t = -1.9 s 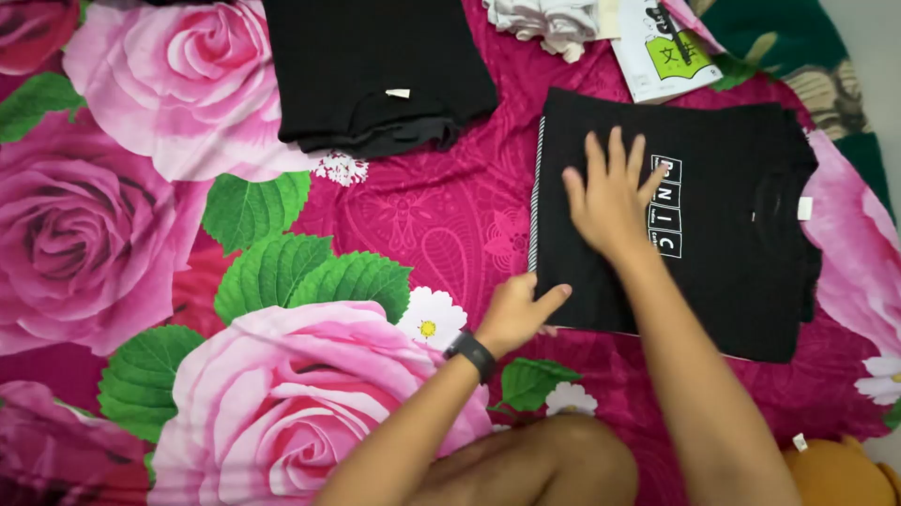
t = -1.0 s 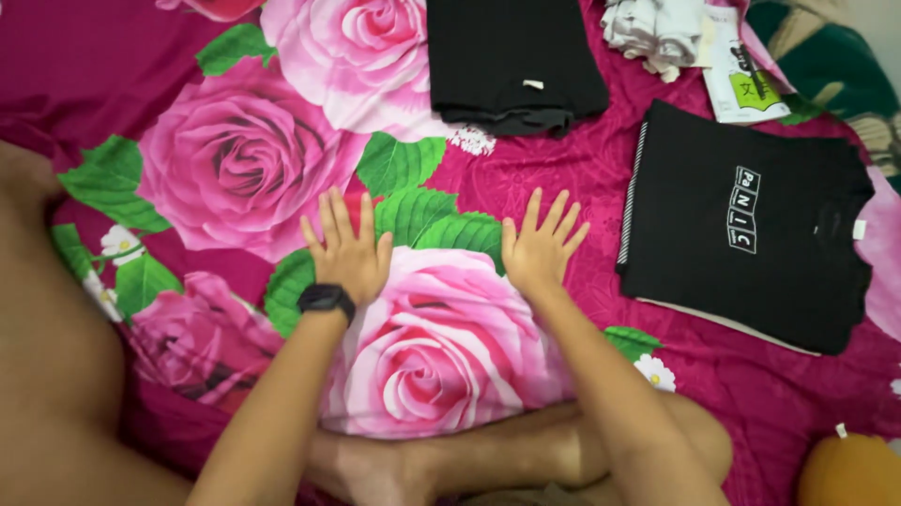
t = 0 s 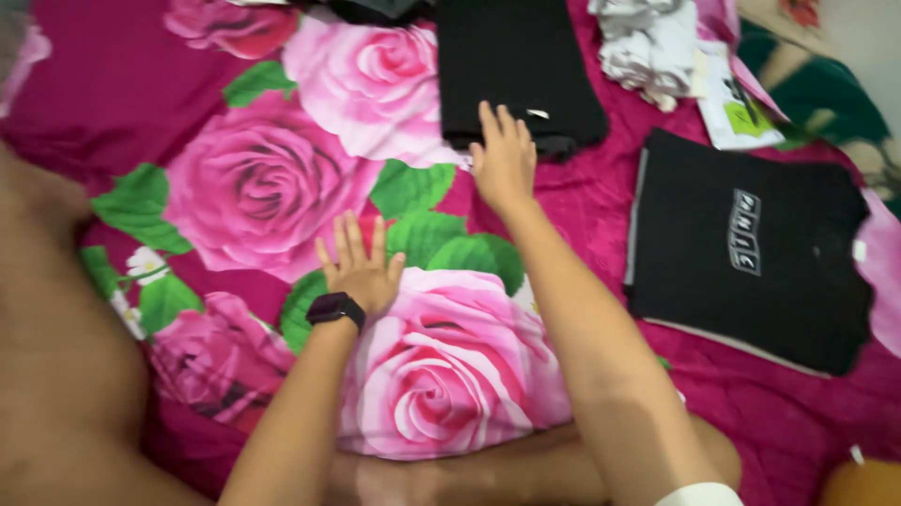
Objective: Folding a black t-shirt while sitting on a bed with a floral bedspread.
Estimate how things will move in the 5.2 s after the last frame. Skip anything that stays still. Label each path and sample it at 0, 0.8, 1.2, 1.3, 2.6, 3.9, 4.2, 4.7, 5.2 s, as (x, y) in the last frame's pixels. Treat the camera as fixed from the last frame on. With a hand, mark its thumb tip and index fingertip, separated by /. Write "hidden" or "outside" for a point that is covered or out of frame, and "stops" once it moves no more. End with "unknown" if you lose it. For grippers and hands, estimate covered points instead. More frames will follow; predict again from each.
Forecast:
plain black t-shirt: (515, 70) (499, 130) (541, 274) (538, 309) (561, 409) (587, 453) (601, 416) (566, 450) outside
left hand: (399, 253)/(373, 214) (478, 237)/(430, 188) (526, 407)/(524, 388) (560, 463)/(568, 445) outside (472, 501)/(468, 443) (409, 486)/(412, 444) outside/(440, 489) outside
right hand: (475, 144)/(487, 101) (514, 210)/(523, 194) (623, 413)/(666, 381) (600, 484)/(672, 419) outside/(656, 447) outside/(752, 453) (836, 436)/outside outside/(846, 441) outside

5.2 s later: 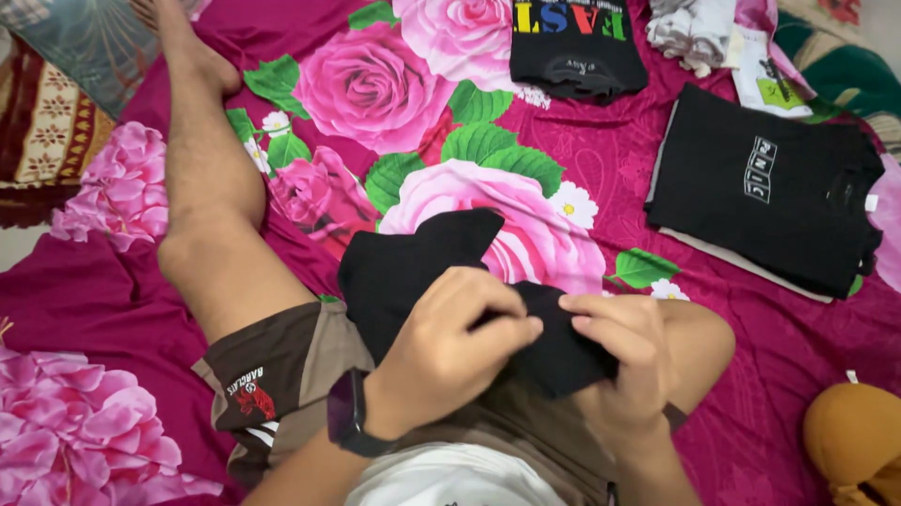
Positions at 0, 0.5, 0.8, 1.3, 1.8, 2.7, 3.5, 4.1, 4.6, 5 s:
plain black t-shirt: (443, 274) (450, 279) (449, 285) (453, 292) (450, 291) (441, 289) (446, 320) (443, 290) (444, 285) (466, 309)
left hand: (514, 351)/(534, 321) (524, 359)/(525, 328) (535, 396)/(547, 364) (537, 404)/(531, 389) (524, 398)/(533, 375) (478, 387)/(472, 369) (327, 232)/(248, 183) (494, 390)/(503, 375) (496, 387)/(492, 374) (468, 335)/(463, 340)
right hand: (550, 335)/(575, 318) (565, 386)/(596, 385) (571, 396)/(595, 395) (577, 404)/(602, 401) (564, 400)/(589, 402) (537, 391)/(544, 390) (542, 384)/(554, 371) (547, 390)/(558, 390) (540, 386)/(552, 380) (535, 388)/(550, 389)

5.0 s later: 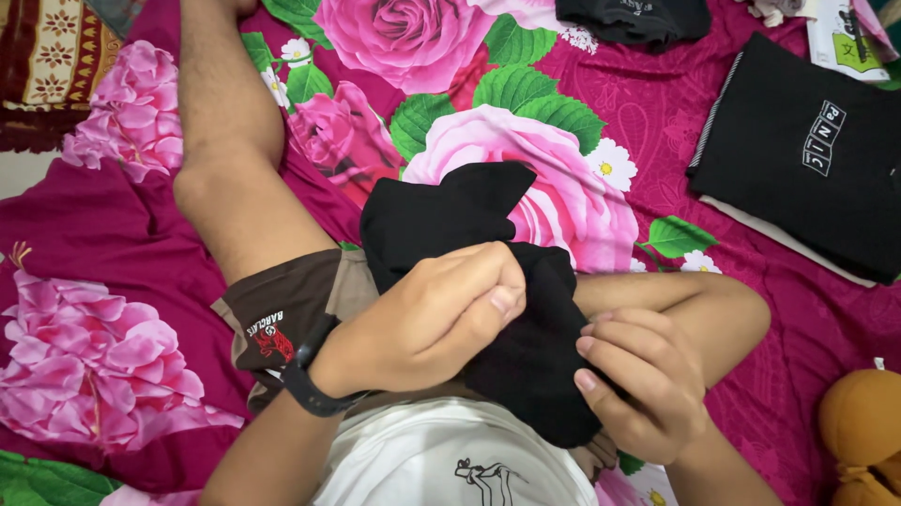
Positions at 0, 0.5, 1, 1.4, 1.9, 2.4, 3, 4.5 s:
plain black t-shirt: (500, 274) (493, 268) (492, 262) (494, 262) (486, 252) (488, 252) (486, 251) (512, 274)
left hand: (507, 301)/(500, 306) (518, 345)/(531, 329) (525, 358)/(522, 344) (513, 348)/(507, 330) (537, 341)/(544, 315) (525, 345)/(552, 306) (538, 348)/(554, 307) (545, 268)/(555, 240)
right hand: (568, 362)/(588, 366) (567, 369)/(588, 366) (564, 367)/(584, 367) (557, 365)/(578, 369) (560, 369)/(574, 368) (559, 371)/(573, 368) (563, 365)/(576, 364) (612, 266)/(616, 265)

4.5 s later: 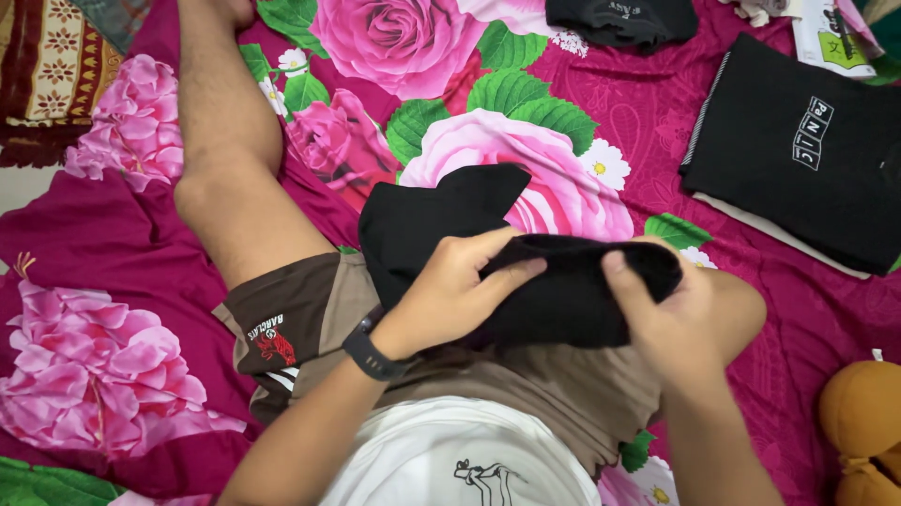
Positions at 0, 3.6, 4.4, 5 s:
plain black t-shirt: (507, 274) (522, 142) (522, 129) (501, 136)
left hand: (538, 267)/(547, 240) (407, 38)/(396, 31) (405, 167)/(408, 165) (334, 187)/(351, 155)

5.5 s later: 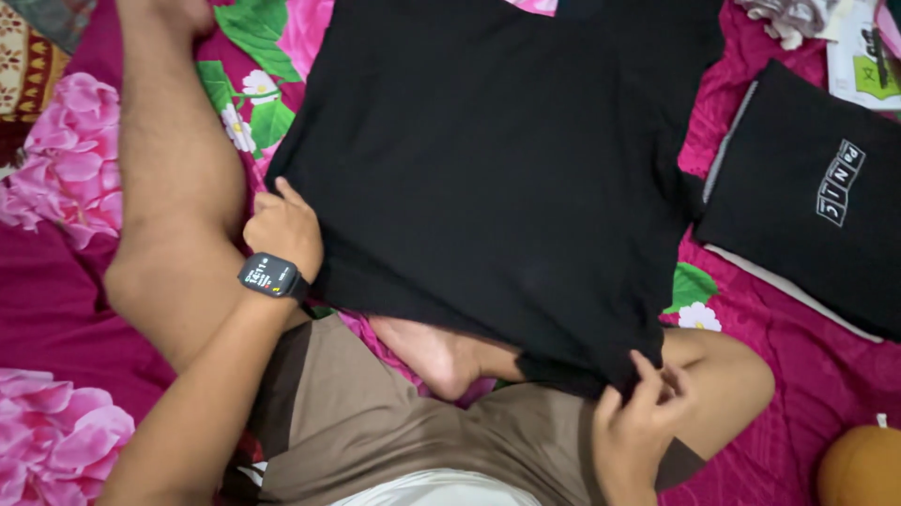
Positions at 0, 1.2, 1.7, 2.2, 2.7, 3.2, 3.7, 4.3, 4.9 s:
plain black t-shirt: (500, 176) (518, 195) (505, 195) (484, 259) (485, 250) (495, 216) (493, 190) (494, 204) (500, 220)
left hand: (285, 194)/(271, 198) (315, 181)/(277, 167) (294, 195)/(268, 164) (245, 213)/(241, 159) (493, 176)/(493, 134) (368, 33)/outside outside (465, 94)/(465, 51) (498, 116)/(504, 79)
right hand: (610, 385)/(633, 355) (774, 453)/(775, 427) (686, 425)/(669, 402) unknown

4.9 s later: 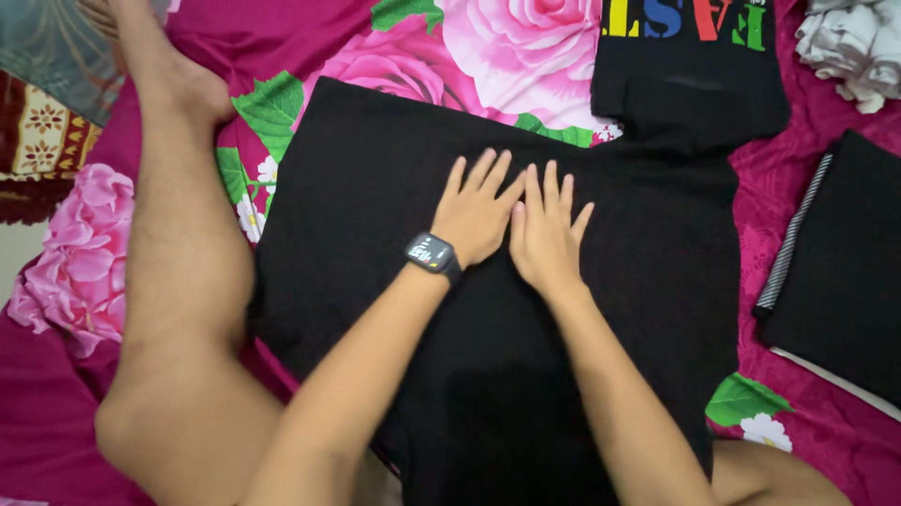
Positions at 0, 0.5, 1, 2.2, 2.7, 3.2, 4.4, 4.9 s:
left hand: (507, 205)/(514, 166) (490, 138)/(489, 104) (345, 142)/(334, 95) (507, 288)/(513, 249) (488, 201)/(489, 156) (343, 176)/(330, 137) (488, 295)/(495, 255) (382, 247)/(355, 211)
right hand: (526, 208)/(550, 167) (583, 174)/(620, 140) (675, 237)/(710, 202) (544, 287)/(563, 248) (559, 235)/(587, 200) (676, 291)/(708, 256) (512, 302)/(533, 259) (631, 299)/(677, 274)

